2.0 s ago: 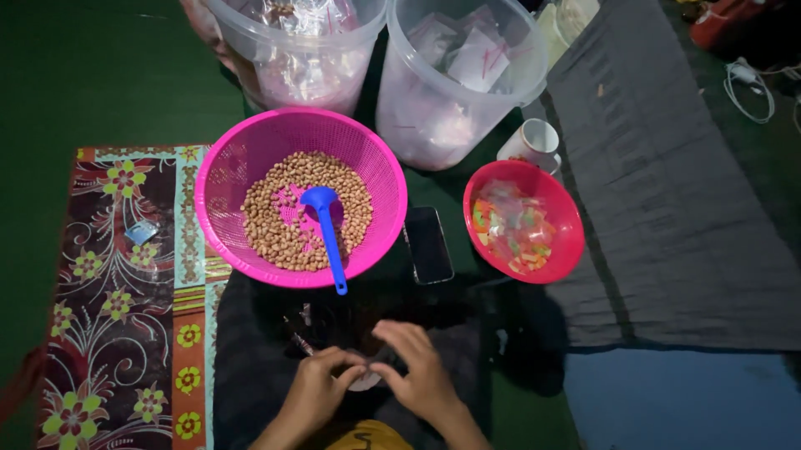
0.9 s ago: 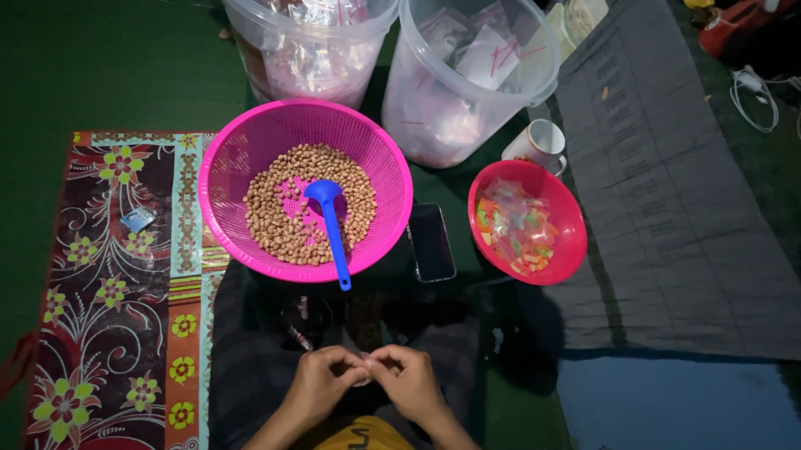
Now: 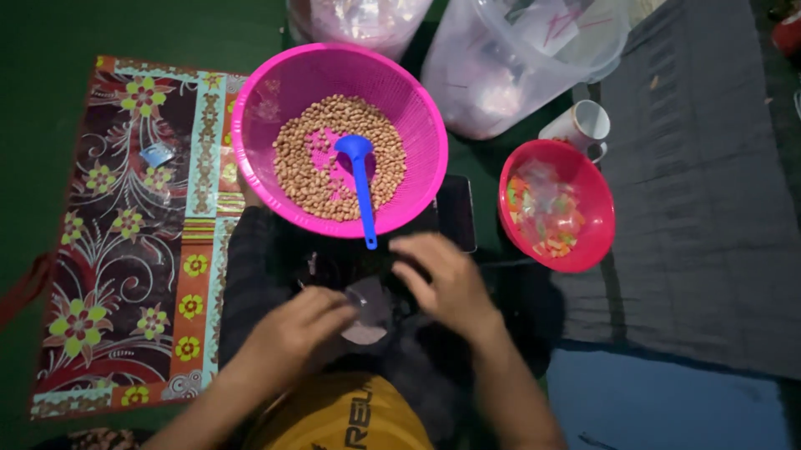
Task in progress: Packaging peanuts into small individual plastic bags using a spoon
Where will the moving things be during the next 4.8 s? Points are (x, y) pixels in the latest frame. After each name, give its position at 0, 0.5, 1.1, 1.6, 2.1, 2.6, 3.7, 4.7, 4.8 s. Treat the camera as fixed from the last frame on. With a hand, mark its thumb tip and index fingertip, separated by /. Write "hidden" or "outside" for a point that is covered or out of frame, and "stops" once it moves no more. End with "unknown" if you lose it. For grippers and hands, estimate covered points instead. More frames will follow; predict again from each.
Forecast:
blue plastic spoon: (362, 184) (359, 181) (367, 171) (378, 150) (396, 145) (375, 193) stops
small clear plastic bag: (364, 301) (247, 231) (247, 177) (324, 173) (334, 169) (327, 178) (364, 285) hidden hidden
left hand: (342, 328)/(353, 312) (238, 263)/(238, 244) (235, 195)/(232, 185) (307, 175)/(314, 178) (318, 169)/(322, 174) (317, 192)/(326, 182) (356, 261)/(357, 255) (283, 308)/(271, 296) (288, 309)/(274, 301)
right hand: (400, 272)/(391, 253) (362, 204)/(355, 198) (379, 170)/(369, 163) (386, 157)/(377, 143) (407, 152)/(399, 140) (392, 209)/(372, 191) (374, 259)/(375, 258) (464, 121)/(469, 108) (499, 162)/(501, 154)

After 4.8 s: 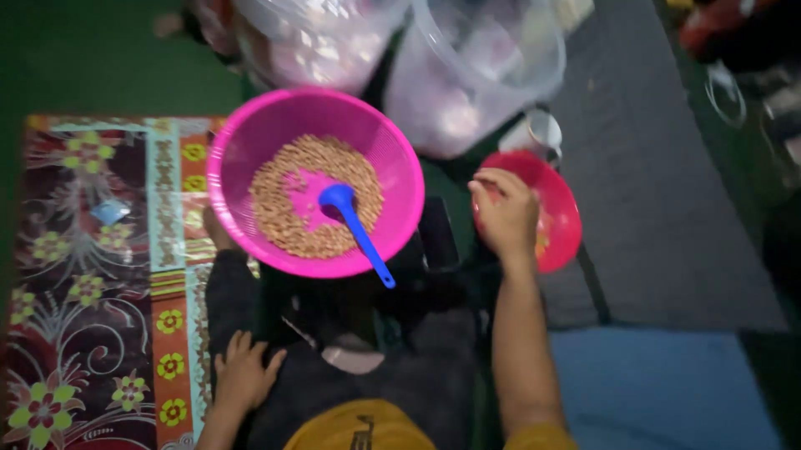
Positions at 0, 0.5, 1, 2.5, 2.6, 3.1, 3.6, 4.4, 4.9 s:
small clear plastic bag: hidden hidden (538, 234) (368, 342) (362, 337) (366, 352) (366, 348) (368, 352) (365, 364)
left hand: (284, 354)/(268, 348) (334, 362)/(331, 366) (362, 386)/(362, 377) (374, 358)/(372, 358) (373, 357)/(370, 359) (363, 376)/(371, 361) (373, 355)/(374, 356) (366, 365)/(360, 364) (354, 373)/(350, 371)
right hand: (477, 185)/(478, 177) (504, 234)/(524, 207) (526, 242)/(530, 245) (375, 357)/(381, 350) (380, 352)/(378, 348) (383, 358)/(385, 362) (378, 352)/(377, 350) (382, 326)/(391, 297) (368, 276)/(369, 256)

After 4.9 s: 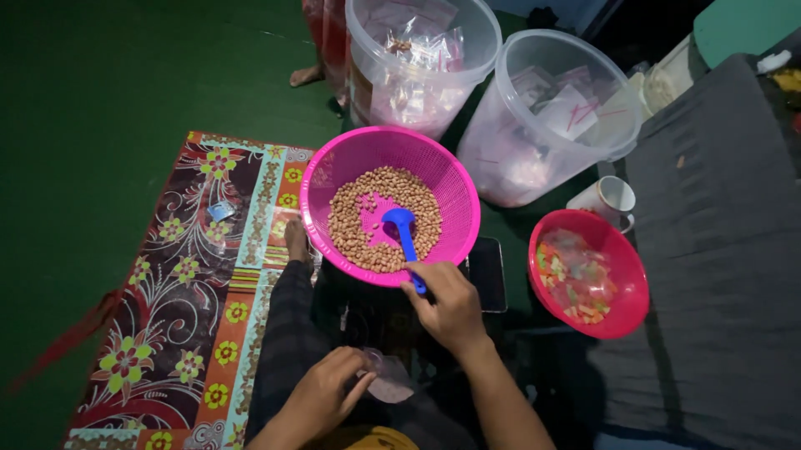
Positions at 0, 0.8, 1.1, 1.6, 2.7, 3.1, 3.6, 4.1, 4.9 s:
blue plastic spoon: (408, 245) (440, 221) (454, 212) (428, 216) (429, 240) (429, 240) (398, 223) (421, 223) (427, 243)
small clear plastic bag: (387, 370) (355, 213) (382, 218) (384, 217) (399, 321) (389, 314) (348, 291) (347, 232) (359, 220)
left hand: (375, 376)/(372, 373) (345, 227)/(343, 219) (366, 220)/(364, 217) (374, 219)/(370, 219) (377, 321)/(395, 312) (349, 325)/(362, 309) (327, 289)/(331, 283) (340, 236)/(342, 233) (367, 207)/(365, 206)
right hand: (405, 284)/(409, 265) (502, 241)/(487, 233) (511, 252)/(503, 237) (452, 267)/(448, 249) (403, 330)/(410, 324) (408, 312)/(421, 273) (402, 251)/(398, 235) (474, 255)/(463, 244) (428, 276)/(426, 263)

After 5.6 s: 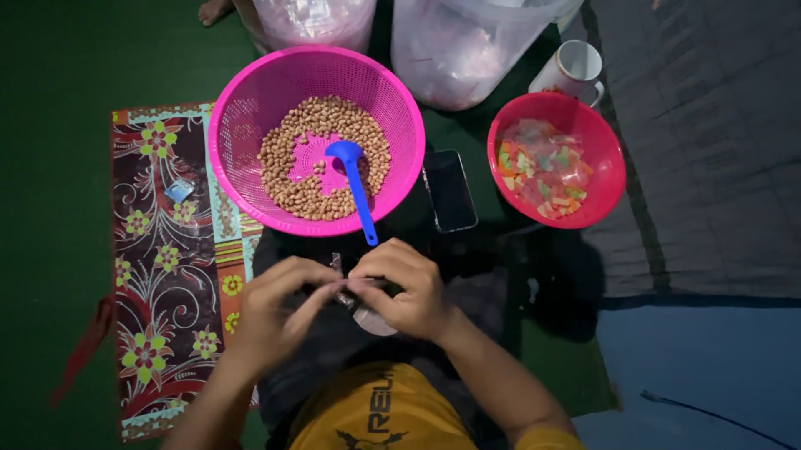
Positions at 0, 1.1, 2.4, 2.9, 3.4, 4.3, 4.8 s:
small clear plastic bag: hidden hidden (542, 190) (407, 309) (391, 287) (399, 295) (385, 309)
left hand: (341, 285)/(342, 281) (344, 335)/(346, 320) (376, 333)/(381, 307) (399, 319)/(398, 314) (380, 307)/(376, 302) (384, 313)/(390, 305) (381, 317)/(385, 308)
right hand: (347, 281)/(351, 278) (390, 8)/outside (541, 191)/(549, 204) (426, 311)/(441, 318) (393, 307)/(409, 301) (402, 309)/(406, 315) (389, 327)/(396, 303)

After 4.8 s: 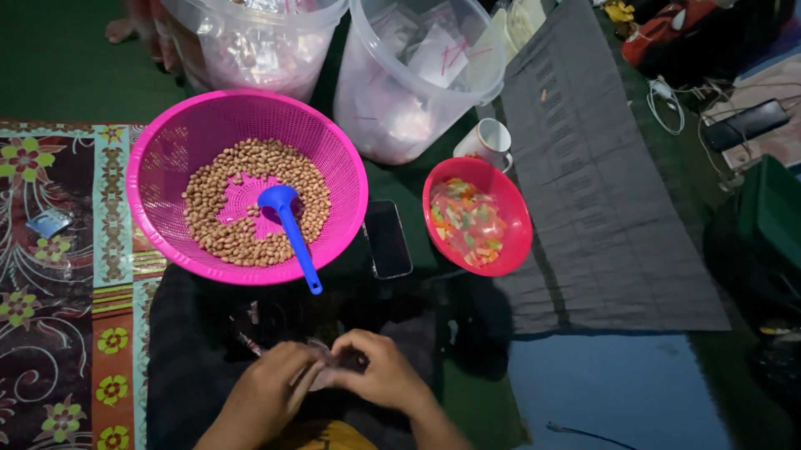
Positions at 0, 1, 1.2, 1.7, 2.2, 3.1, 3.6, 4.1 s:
blue plastic spoon: (293, 231) (293, 231) (293, 231) (286, 222) (305, 213) (324, 203) (326, 226) (307, 242)
small clear plastic bag: (323, 363) (297, 351) (276, 356) (210, 339) (167, 226) (240, 206) (226, 205) (228, 209)
left hand: (319, 372)/(324, 362) (291, 368)/(290, 355) (266, 366)/(262, 356) (202, 357)/(197, 344) (160, 239)/(157, 236) (228, 216)/(225, 218) (224, 220)/(221, 221) (221, 221)/(227, 206)
right hand: (328, 383)/(335, 356) (314, 328)/(335, 276) (297, 306)/(311, 256) (283, 251)/(276, 233) (355, 220)/(343, 212) (322, 243)/(317, 230) (354, 236)/(345, 231) (330, 263)/(323, 255)

